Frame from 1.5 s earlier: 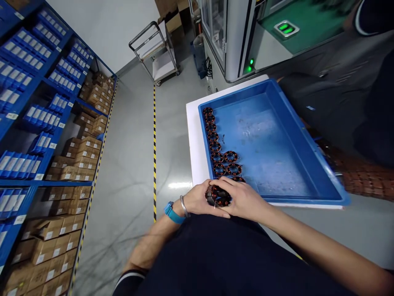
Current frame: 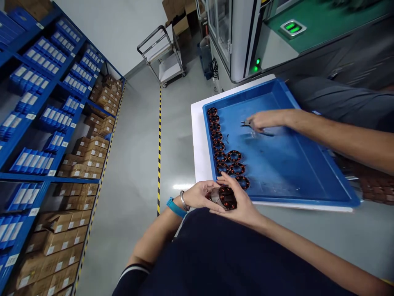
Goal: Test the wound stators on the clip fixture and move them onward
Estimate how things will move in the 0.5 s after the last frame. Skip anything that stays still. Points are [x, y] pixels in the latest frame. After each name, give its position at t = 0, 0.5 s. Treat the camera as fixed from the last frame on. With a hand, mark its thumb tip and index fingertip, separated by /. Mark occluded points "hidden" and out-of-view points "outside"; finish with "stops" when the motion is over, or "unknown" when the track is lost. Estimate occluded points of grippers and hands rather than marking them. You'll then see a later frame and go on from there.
copper-wound black stator: [227, 197] [222, 187]
left hand: [224, 213]/[222, 194] [231, 206]/[216, 184]
right hand: [212, 208]/[223, 173] [231, 191]/[225, 179]

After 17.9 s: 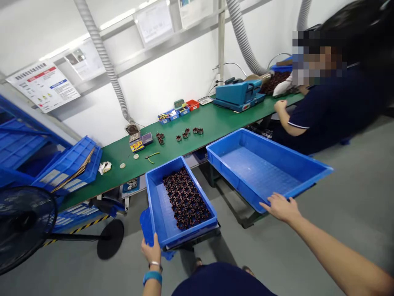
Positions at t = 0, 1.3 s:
blue tray filled with stators: [180, 200] [193, 179]
empty blue plastic tray: [262, 167] [303, 289]
left hand: [154, 233]/[146, 236] [241, 227]/[241, 222]
right hand: [263, 201]/[267, 200] outside

